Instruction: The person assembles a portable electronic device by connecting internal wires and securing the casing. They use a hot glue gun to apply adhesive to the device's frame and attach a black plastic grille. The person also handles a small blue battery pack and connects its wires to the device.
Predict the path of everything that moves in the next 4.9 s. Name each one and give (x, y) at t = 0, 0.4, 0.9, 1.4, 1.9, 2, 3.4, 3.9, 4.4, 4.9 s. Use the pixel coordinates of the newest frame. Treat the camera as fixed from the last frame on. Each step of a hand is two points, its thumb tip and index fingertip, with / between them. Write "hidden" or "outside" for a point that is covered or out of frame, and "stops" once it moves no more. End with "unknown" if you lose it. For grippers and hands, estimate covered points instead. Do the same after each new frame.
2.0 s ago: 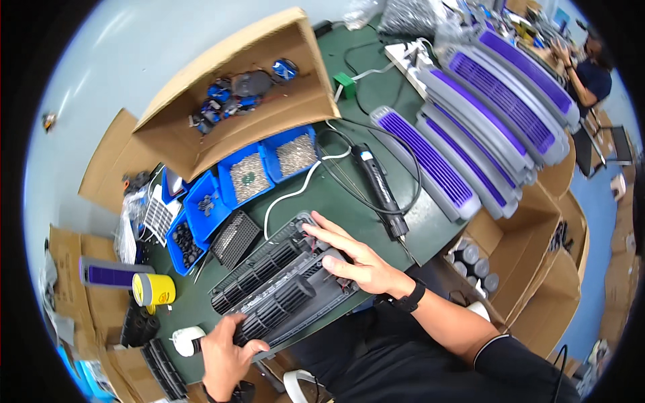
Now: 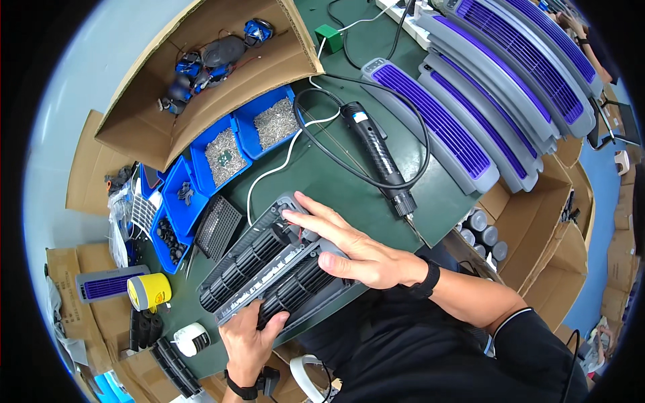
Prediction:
black cylindrical fan impeller: (297, 285) (295, 287) (283, 302) stops
black cylindrical fan impeller: (243, 269) (243, 269) (252, 263) (256, 265) (254, 265) (254, 265) (252, 261) (258, 257) (256, 257) (245, 262)
gray plastic fan housing: hidden (301, 296) (283, 312) (292, 308) hidden hidden (295, 311) (289, 311) stops
gray plastic fan housing: hidden (247, 272) (249, 269) (262, 263) hidden hidden (261, 262) (261, 261) (261, 263) (252, 264)
left hand: (282, 314)/(259, 302) (287, 314)/(263, 303) (229, 298)/(218, 286) (243, 297)/(226, 282) (239, 294)/(222, 282) (239, 294)/(222, 282) (242, 286)/(222, 277) (252, 281)/(232, 270) (256, 281)/(237, 268) (250, 303)/(233, 281)

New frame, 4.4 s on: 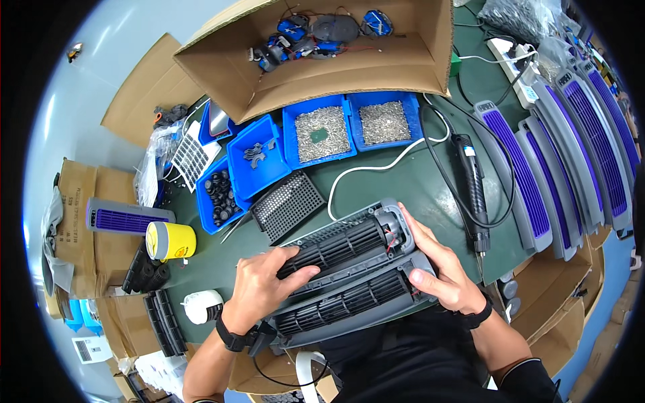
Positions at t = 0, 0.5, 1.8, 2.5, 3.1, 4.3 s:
gray plastic fan housing: (347, 314) (348, 311) (373, 292) (376, 296) (380, 292) (380, 288)
gray plastic fan housing: (336, 257) (327, 255) (353, 244) (356, 241) (358, 239) (356, 234)
small black round bearing cap: hidden hidden hidden hidden (209, 204) (266, 287)
left hand: (311, 271)/(296, 252) (300, 292)/(292, 265) (220, 198)/(213, 182) (224, 186)/(231, 173) (215, 211)/(209, 199) (267, 288)/(266, 275)
right hand: (409, 279)/(404, 211) (400, 274)/(399, 212) (453, 274)/(438, 209) (453, 272)/(439, 209) (454, 270)/(439, 207) (454, 264)/(444, 192)

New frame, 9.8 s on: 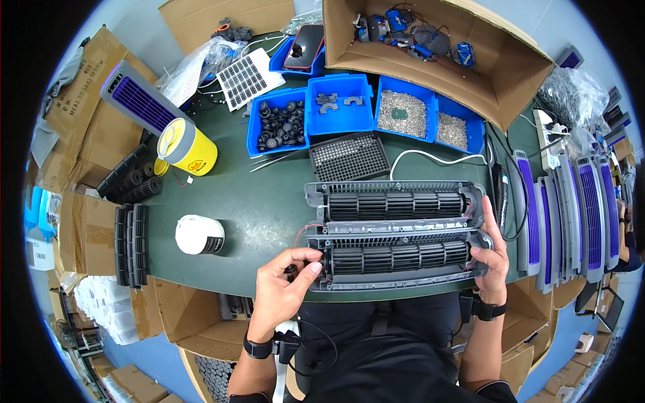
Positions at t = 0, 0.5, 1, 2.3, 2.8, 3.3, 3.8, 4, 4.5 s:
small black round bearing cap: (290, 270) (288, 269) (272, 221) (313, 211) (318, 212) stops
left hand: (317, 267)/(317, 257) (311, 266)/(311, 254) (288, 222)/(291, 212) (307, 213)/(307, 205) (311, 215)/(309, 203) (312, 216)/(309, 203) (310, 215)/(306, 202) (311, 169)/(309, 149) (323, 108)/(333, 100)
right hand: (478, 256)/(479, 199) (477, 256)/(479, 199) (477, 256)/(479, 200) (477, 261)/(476, 206) (477, 260)/(478, 205) (477, 261)/(478, 204) (476, 262)/(476, 207) (476, 262)/(474, 208) (469, 262)/(469, 210)

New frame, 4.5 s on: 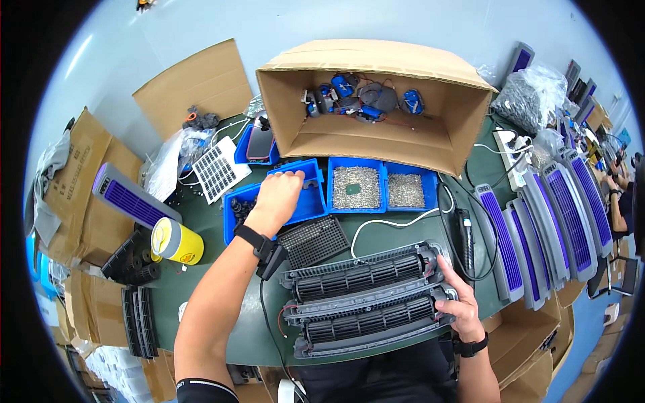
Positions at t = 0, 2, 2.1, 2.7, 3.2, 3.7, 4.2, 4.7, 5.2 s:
small gray arched bracket: hidden (251, 334) (252, 334) (259, 344) (264, 344) (299, 341) (301, 336) (302, 332) (303, 338)
left hand: (287, 192)/(295, 184) (252, 342)/(266, 326) (253, 345)/(270, 329) (251, 349)/(257, 336) (262, 350)/(259, 340) (296, 348)/(291, 336) (302, 343)/(296, 331) (303, 337)/(303, 326) (250, 335)/(267, 322)
right hand: (441, 309)/(436, 260) (446, 303)/(441, 249) stops

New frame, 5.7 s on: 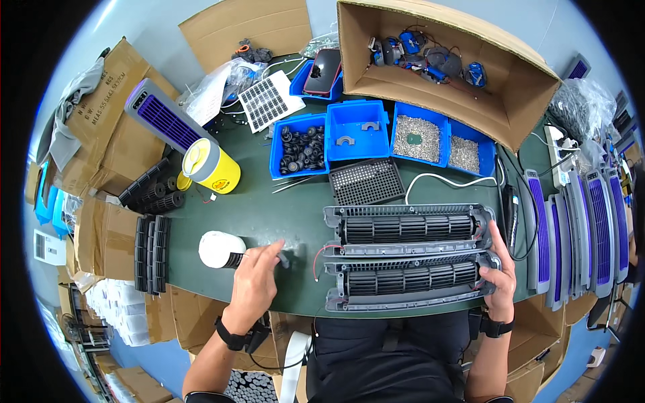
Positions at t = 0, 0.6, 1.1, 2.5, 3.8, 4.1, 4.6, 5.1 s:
gray plastic fan housing: (409, 234) (409, 238) (409, 238) (413, 231) (397, 230) stops
small gray arched bracket: (283, 259) (330, 230) (336, 231) (338, 226) stops
black corded electric screwdriver: (512, 219) (512, 219) (512, 219) (507, 226) (334, 117) (334, 120) (331, 127) (328, 123)
left hand: (272, 264)/(281, 245) (320, 237)/(323, 219) (332, 238)/(332, 223) (385, 256)/(391, 246) (400, 269)/(409, 247) stops
right hand: (486, 277)/(486, 224) (484, 278)/(485, 227) (484, 278)/(485, 228) (497, 231)/(519, 207) (299, 129)/(315, 123) (299, 136)/(314, 126) (295, 150)/(307, 135) (292, 147)/(303, 136)

